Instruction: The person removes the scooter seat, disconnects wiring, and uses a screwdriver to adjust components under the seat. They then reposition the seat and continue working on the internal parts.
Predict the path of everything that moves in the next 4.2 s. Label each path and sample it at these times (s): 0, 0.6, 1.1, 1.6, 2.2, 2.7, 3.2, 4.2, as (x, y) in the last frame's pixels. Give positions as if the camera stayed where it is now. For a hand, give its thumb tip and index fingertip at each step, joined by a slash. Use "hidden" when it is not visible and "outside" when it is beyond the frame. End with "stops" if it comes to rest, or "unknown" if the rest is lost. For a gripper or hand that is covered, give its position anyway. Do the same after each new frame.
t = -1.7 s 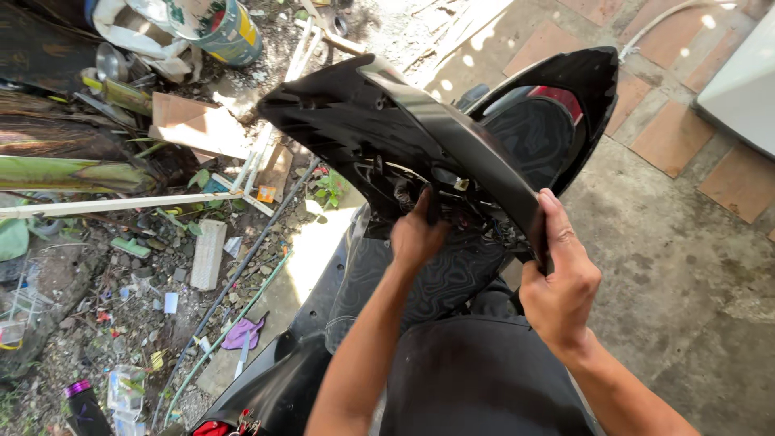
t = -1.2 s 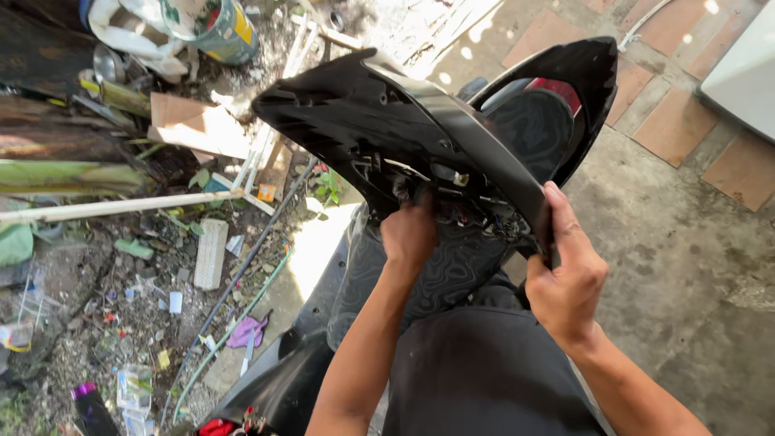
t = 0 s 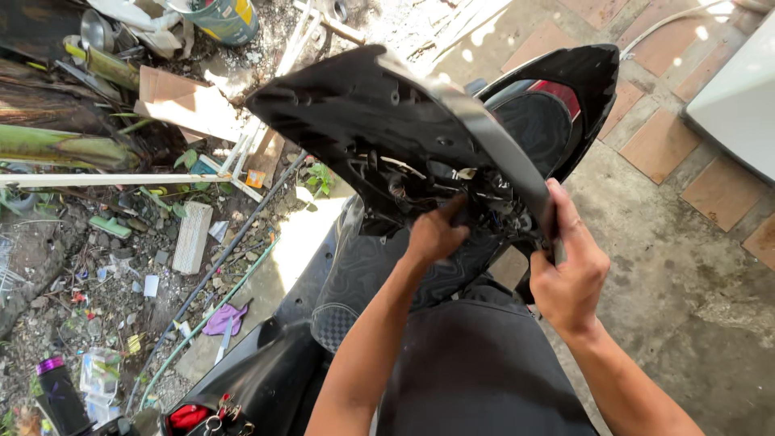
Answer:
black scooter front fairing panel: (421, 143) (420, 155) (419, 156) (417, 159) (433, 175) (437, 192) (433, 197) (444, 223)
dark cleaning cloth: (469, 207) (463, 216) (466, 201) (470, 197) (440, 232) (416, 287) (162, 382) (355, 321)
left hand: (456, 223)/(456, 189) (467, 218)/(466, 200) (475, 226)/(469, 184) (471, 217)/(476, 183) (443, 209)/(432, 172) (456, 292)/(447, 253) (183, 373)/(158, 364) (370, 316)/(350, 297)
right hand: (543, 240)/(556, 183) (545, 243)/(564, 198) (544, 252)/(563, 202) (544, 254)/(564, 205) (554, 254)/(567, 199) (558, 258)/(559, 202) (558, 261)/(559, 198) (550, 254)/(540, 228)

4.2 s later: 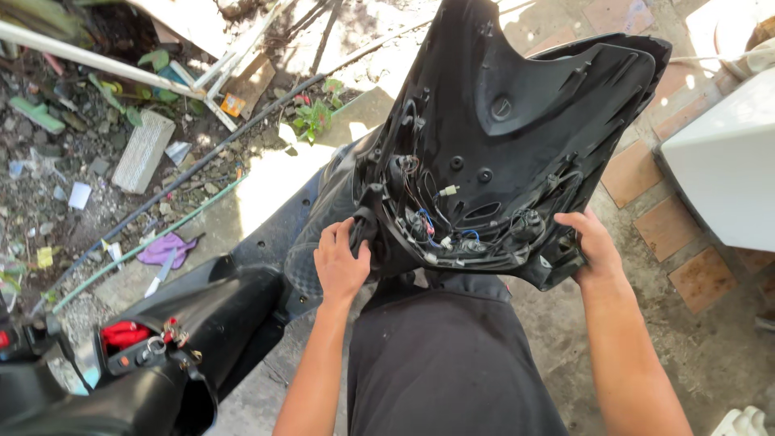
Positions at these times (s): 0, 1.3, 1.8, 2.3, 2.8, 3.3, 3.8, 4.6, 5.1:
black scooter front fairing panel: (487, 157) (409, 226) (409, 226) (409, 226) (409, 226) (452, 119) (709, 141) outside (682, 163)
dark cleaning cloth: (366, 235) hidden hidden hidden (227, 202) (227, 202) (436, 196) (495, 188) hidden
black patterned scooter seat: (339, 212) (339, 212) (339, 212) (339, 212) (339, 212) (339, 212) (339, 212) (339, 212) outside
left hand: (365, 246)/(351, 222) outside (296, 382)/(299, 369) (371, 361)/(364, 343) (331, 370)/(330, 361) (330, 249)/(284, 228) (432, 226)/(424, 207) (490, 217)/(481, 178) outside
right hand: (560, 220)/(555, 197) (325, 313)/(321, 307) (404, 291)/(396, 284) (465, 277)/(458, 269) (516, 111)/(498, 116) (515, 156)/(510, 157) (706, 254)/(687, 231) outside (734, 240)/(722, 224)

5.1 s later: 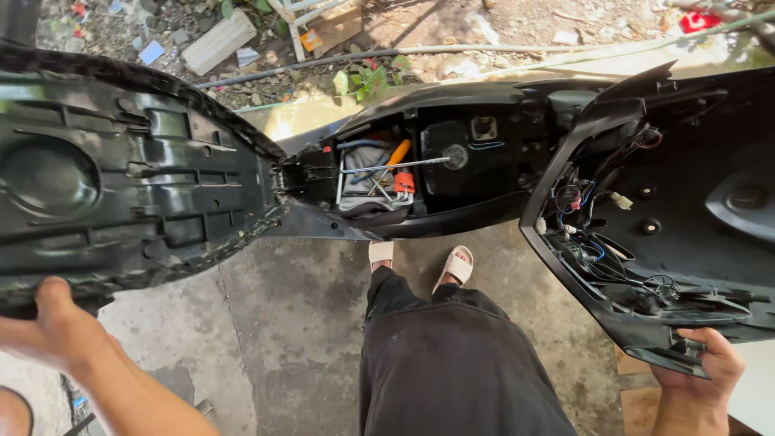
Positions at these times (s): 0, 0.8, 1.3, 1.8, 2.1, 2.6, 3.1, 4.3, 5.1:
black scooter front fairing panel: (666, 216) (652, 245) (649, 329) (674, 253) (645, 195) (741, 203) (752, 203) (301, 92) (345, 102)
dark cleaning cloth: hidden hidden hidden (284, 213) (65, 296) (272, 265) (397, 246) (225, 173) (224, 123)
black patterned scooter seat: (103, 182) (134, 153) (134, 153) (134, 153) (47, 163) (374, 140) (408, 165) (498, 144) (498, 144)
orange-handled screwdriver: (396, 157) (396, 157) (443, 111) (279, 201) (102, 302) (321, 288) hidden (240, 170) (230, 144)
left hand: (62, 290)/outside (402, 130)/(411, 119) (444, 125)/(429, 113) (266, 185)/(251, 175) (30, 253)/outside (379, 234)/(353, 219) (411, 222)/(390, 203) (252, 162)/(255, 171) (227, 146)/(228, 136)
right hand: (688, 331)/(685, 313) (656, 360)/(655, 343) (646, 425)/(644, 415) (658, 355)/(657, 350) (653, 328)/(653, 324) (736, 319)/(735, 305) (710, 304)/(705, 278) (404, 172)/(433, 156) (404, 181)/(419, 172)

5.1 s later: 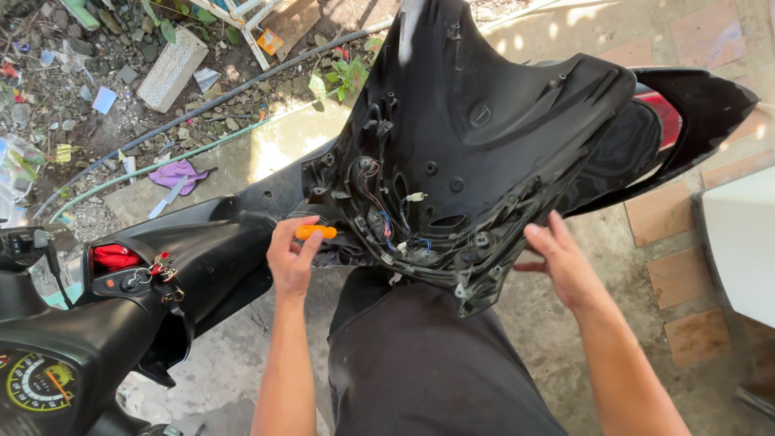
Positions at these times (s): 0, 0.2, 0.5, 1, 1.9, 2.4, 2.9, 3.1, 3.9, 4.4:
black scooter front fairing panel: (458, 167) (458, 164) (458, 163) (450, 156) (444, 160) (441, 163) (437, 160) (438, 159) (437, 161) (442, 155)
orange-handled screwdriver: (325, 233) (323, 230) (471, 165) (547, 126) (555, 135) (559, 139) (595, 132) (594, 118) (601, 133) hidden
left hand: (319, 233)/(313, 221) (310, 223)/(308, 215) (470, 156)/(463, 132) (564, 129)/(558, 105) (586, 165)/(592, 147) (609, 124)/(565, 144) (633, 119)/(606, 125) (613, 117)/(610, 109) (632, 139)/(615, 120) (581, 156)/(588, 128)
right hand: (531, 227)/(529, 202) (512, 241)/(514, 209) (509, 247)/(515, 210) (510, 248)/(521, 199) (515, 245)/(524, 193) (503, 242)/(499, 204) stops

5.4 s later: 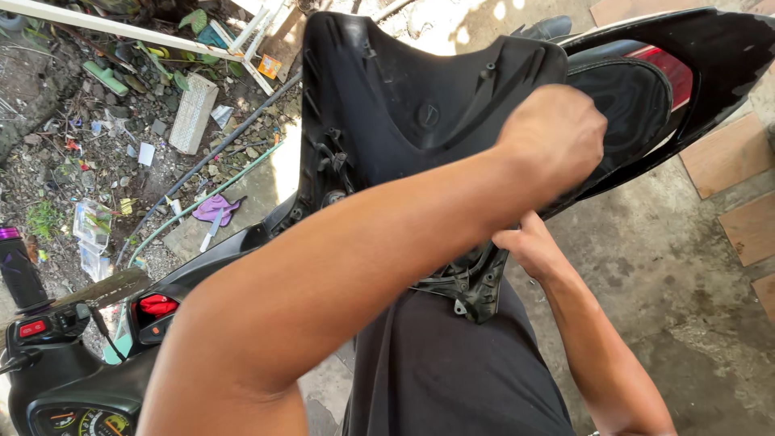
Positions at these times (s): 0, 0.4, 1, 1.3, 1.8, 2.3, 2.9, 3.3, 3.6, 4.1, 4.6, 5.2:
black scooter front fairing panel: (418, 160) (421, 156) (417, 156) (421, 161) (426, 180) (415, 172) stops
orange-handled screwdriver: hidden hidden hidden hidden (539, 152) (496, 148) (487, 151) (478, 156) (479, 154) (478, 155) (484, 110) hidden
left hand: (551, 160)/(553, 158) (541, 150)/(534, 154) (544, 151)/(537, 152) (514, 154)/(512, 142) (539, 143)/(550, 138) (532, 115)/(513, 135) (512, 110)/(488, 142) (506, 107)/(481, 139) (504, 109)/(479, 140) (505, 112)/(479, 143) (519, 78)/(512, 120) (522, 115)/(511, 91)
right hand: (498, 239)/(490, 196) (499, 237)/(492, 191) (498, 237)/(496, 184) (499, 236)/(493, 184) (498, 232)/(493, 180) (493, 233)/(487, 192) (493, 232)/(487, 191) (495, 233)/(485, 192) (493, 233)/(485, 192) (493, 233)/(486, 191) (494, 233)/(487, 187) (496, 230)/(489, 184)

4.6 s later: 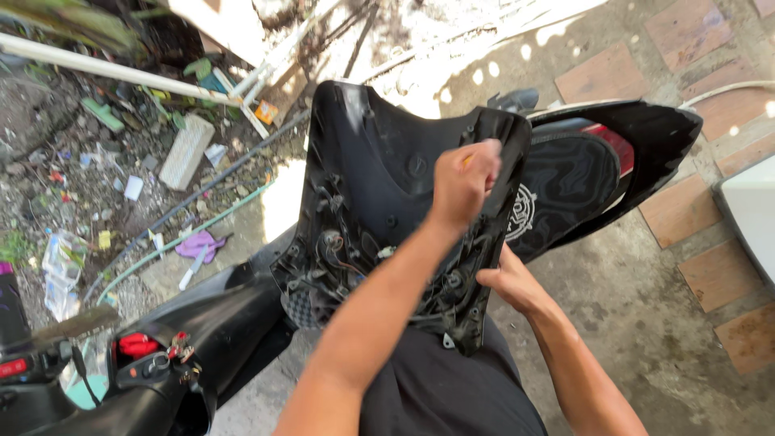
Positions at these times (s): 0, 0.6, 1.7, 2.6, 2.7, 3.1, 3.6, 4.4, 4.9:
orange-handled screwdriver: (469, 163) hidden hidden hidden hidden (512, 162) (503, 175) (511, 167) (503, 155)
left hand: (499, 138)/(494, 173) (502, 169)/(492, 148) (490, 184)/(486, 176) (514, 172)/(508, 168) (531, 168)/(511, 167) (516, 180)/(517, 161) (528, 178)/(530, 142) (538, 182)/(527, 143) (537, 173)/(508, 147)
right hand: (479, 273)/(472, 229) (481, 271)/(473, 227) (478, 267)/(472, 227) (481, 267)/(471, 228) (479, 266)/(472, 230) (498, 205)/(523, 181) (479, 197)/(484, 189) (480, 205)/(484, 191) (477, 211)/(482, 200)

